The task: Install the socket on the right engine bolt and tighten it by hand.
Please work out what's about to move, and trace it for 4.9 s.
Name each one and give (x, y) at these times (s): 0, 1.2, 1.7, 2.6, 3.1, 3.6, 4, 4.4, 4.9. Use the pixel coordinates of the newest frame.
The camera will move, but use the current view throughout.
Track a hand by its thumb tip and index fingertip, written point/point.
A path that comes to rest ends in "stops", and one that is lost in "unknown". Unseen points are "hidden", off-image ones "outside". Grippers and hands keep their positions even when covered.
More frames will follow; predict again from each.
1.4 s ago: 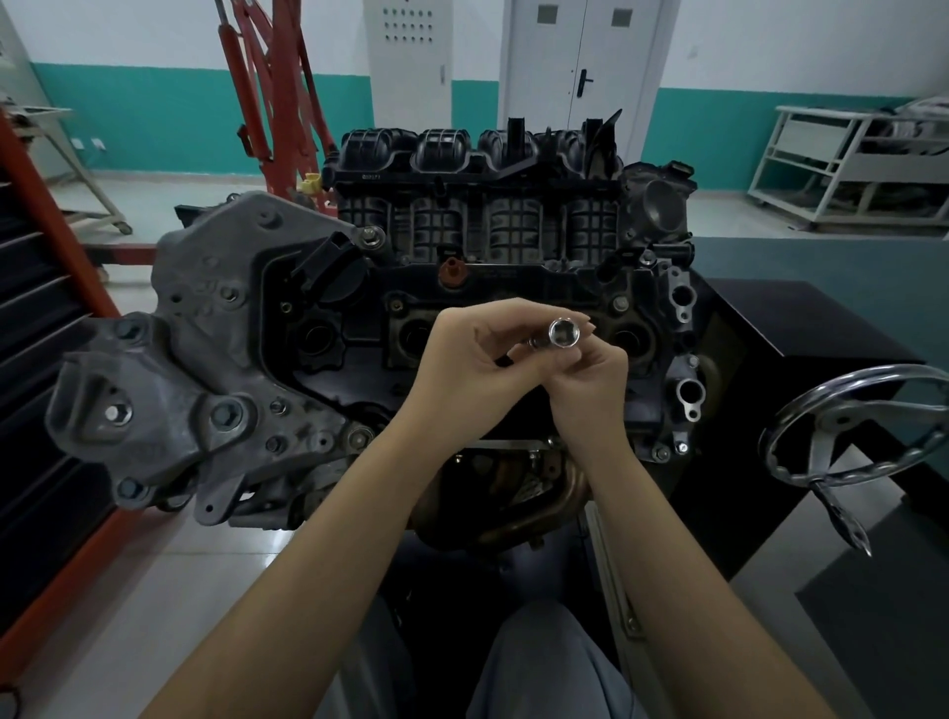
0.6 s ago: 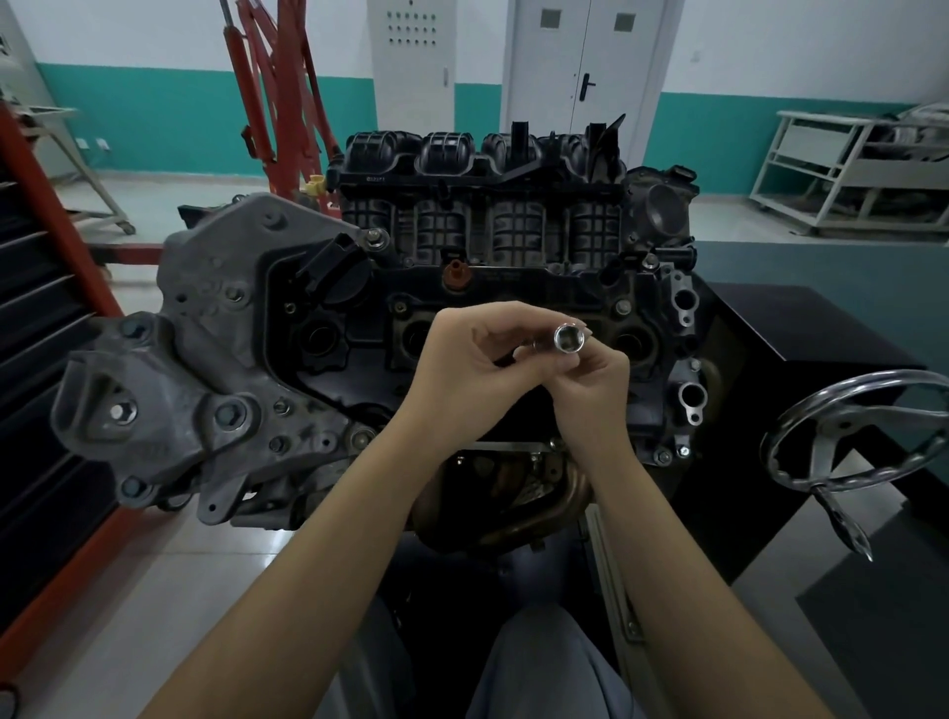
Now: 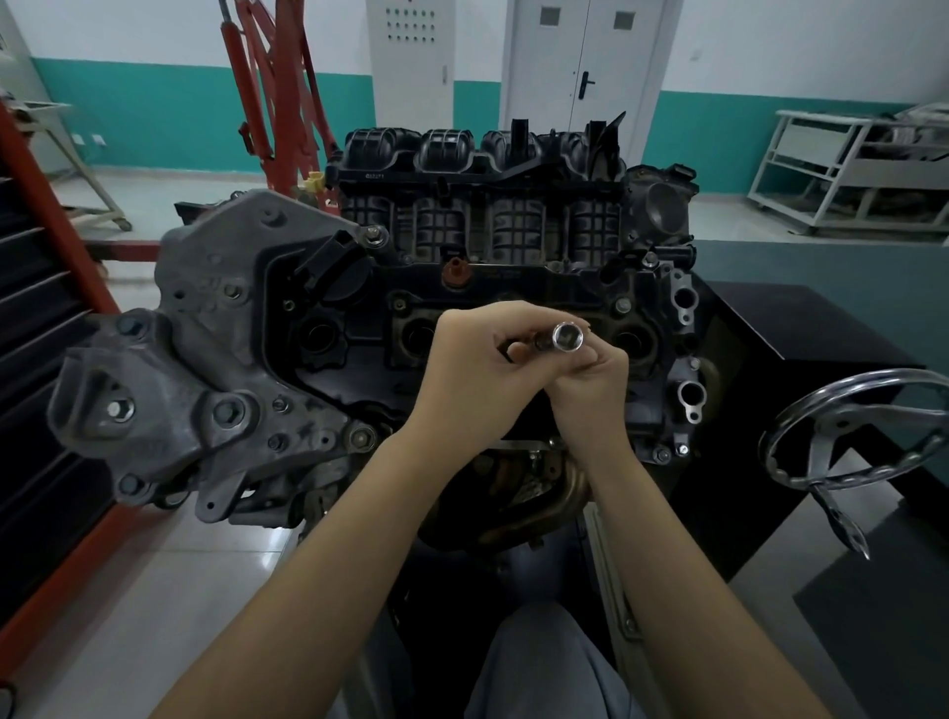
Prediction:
left hand: (579, 353)/(585, 319) (576, 352)/(578, 316) (562, 350)/(571, 316) (557, 359)/(577, 319) (559, 354)/(574, 319) (571, 352)/(573, 318) (573, 347)/(577, 309) (578, 346)/(585, 310) (572, 339)/(582, 299)

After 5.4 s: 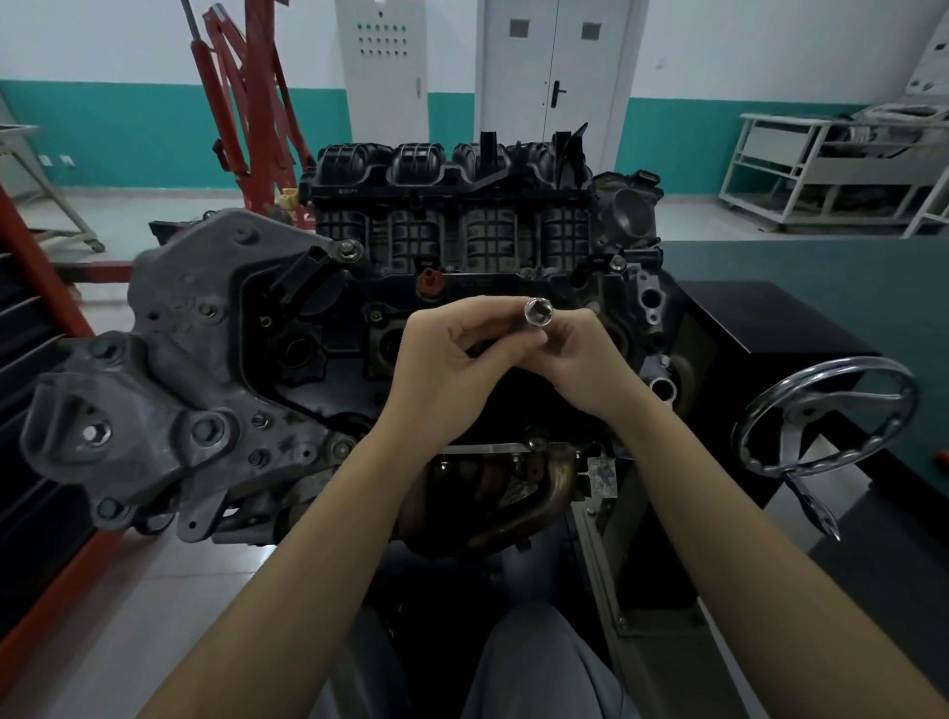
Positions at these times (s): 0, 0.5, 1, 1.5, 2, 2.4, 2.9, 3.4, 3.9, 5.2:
left hand: (534, 335)/(547, 299) (542, 346)/(545, 306) (549, 347)/(553, 314) (541, 340)/(546, 308) (535, 340)/(544, 302) (533, 340)/(542, 299) (536, 340)/(544, 303) (544, 348)/(542, 316) (548, 351)/(551, 314) (540, 344)/(548, 312)

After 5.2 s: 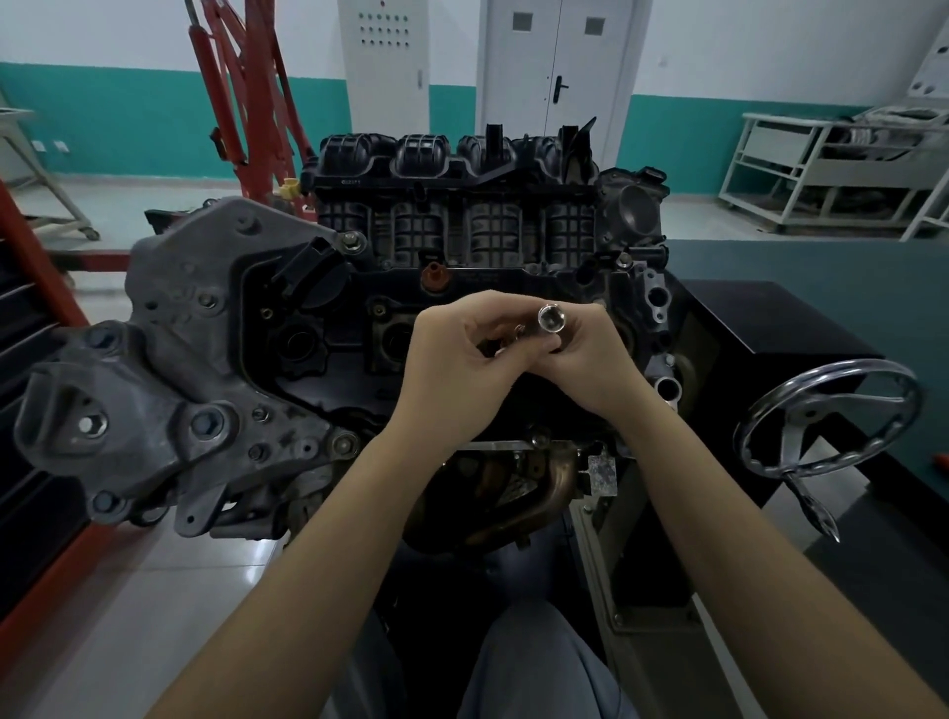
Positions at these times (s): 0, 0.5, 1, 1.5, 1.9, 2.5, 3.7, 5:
chrome socket with extension bar: (549, 320) (549, 317) (530, 318) (530, 334) (536, 323) (529, 322) (538, 322) (526, 318)

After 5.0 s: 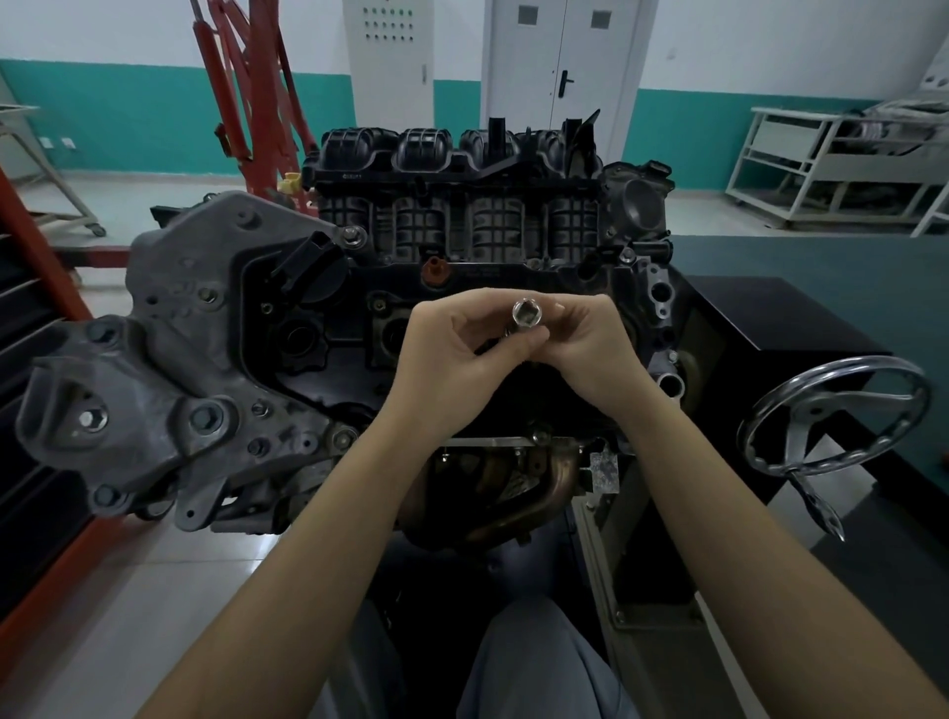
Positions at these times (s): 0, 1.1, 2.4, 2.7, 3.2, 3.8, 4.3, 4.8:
left hand: (539, 338)/(551, 299) (539, 345)/(556, 317) (546, 347)/(545, 312) (540, 341)/(555, 303) (544, 344)/(542, 311) stops
right hand: (509, 345)/(501, 308) (502, 342)/(491, 327) stops

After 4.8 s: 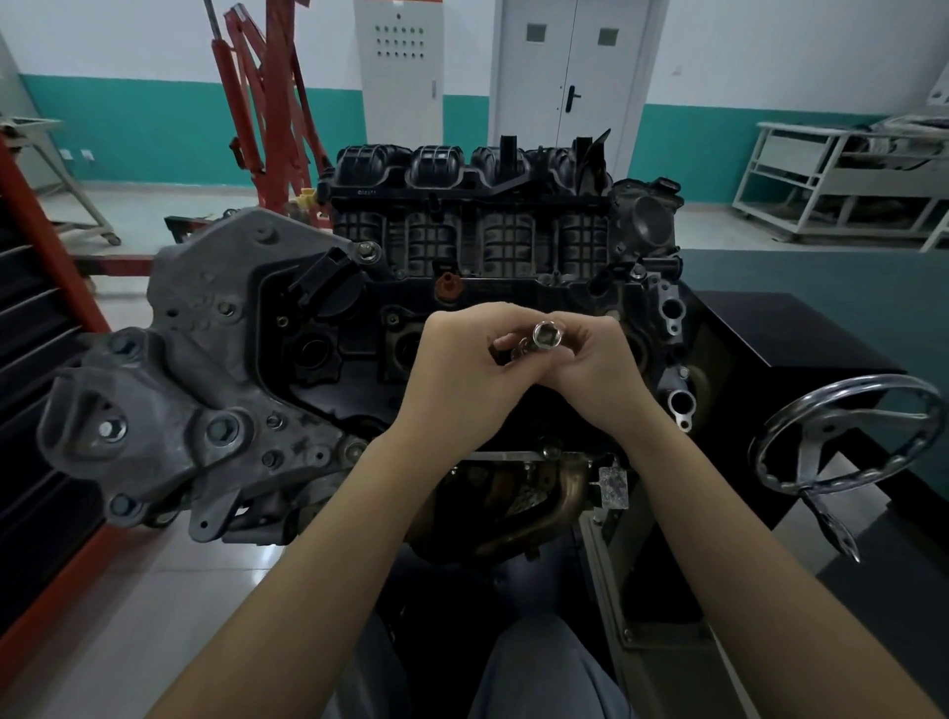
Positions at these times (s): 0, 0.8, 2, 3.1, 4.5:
left hand: (556, 350)/(559, 324) (560, 351)/(562, 324) (555, 352)/(558, 328) (553, 344)/(559, 323) (552, 346)/(564, 302)

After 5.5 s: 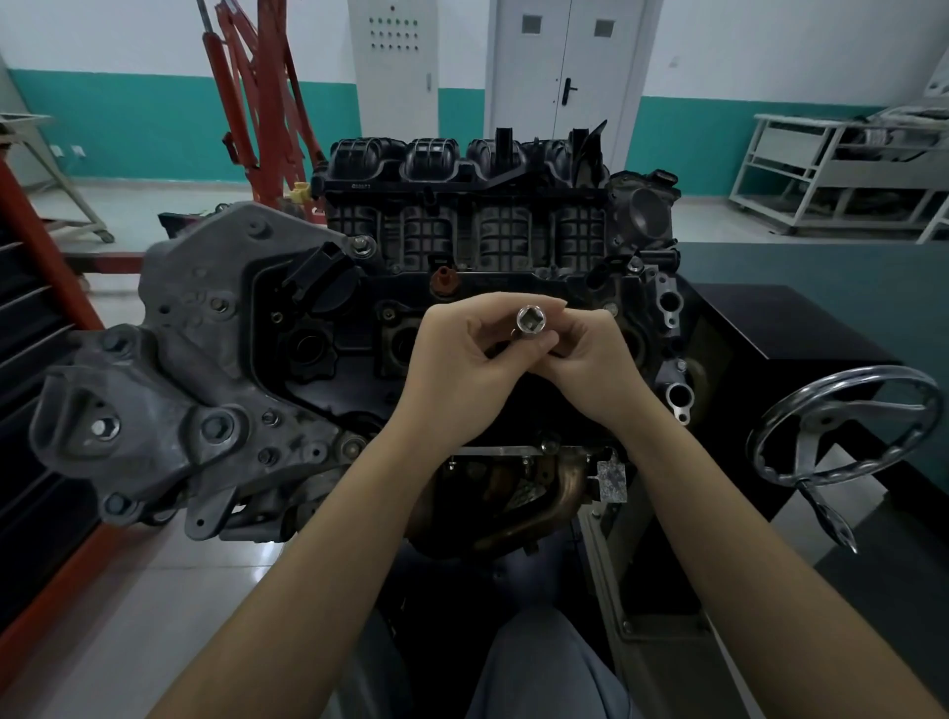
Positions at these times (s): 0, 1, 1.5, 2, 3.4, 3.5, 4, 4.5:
chrome socket with extension bar: (529, 320) (550, 328) (542, 321) (540, 323) (536, 323) (539, 327) (543, 327) (538, 334)

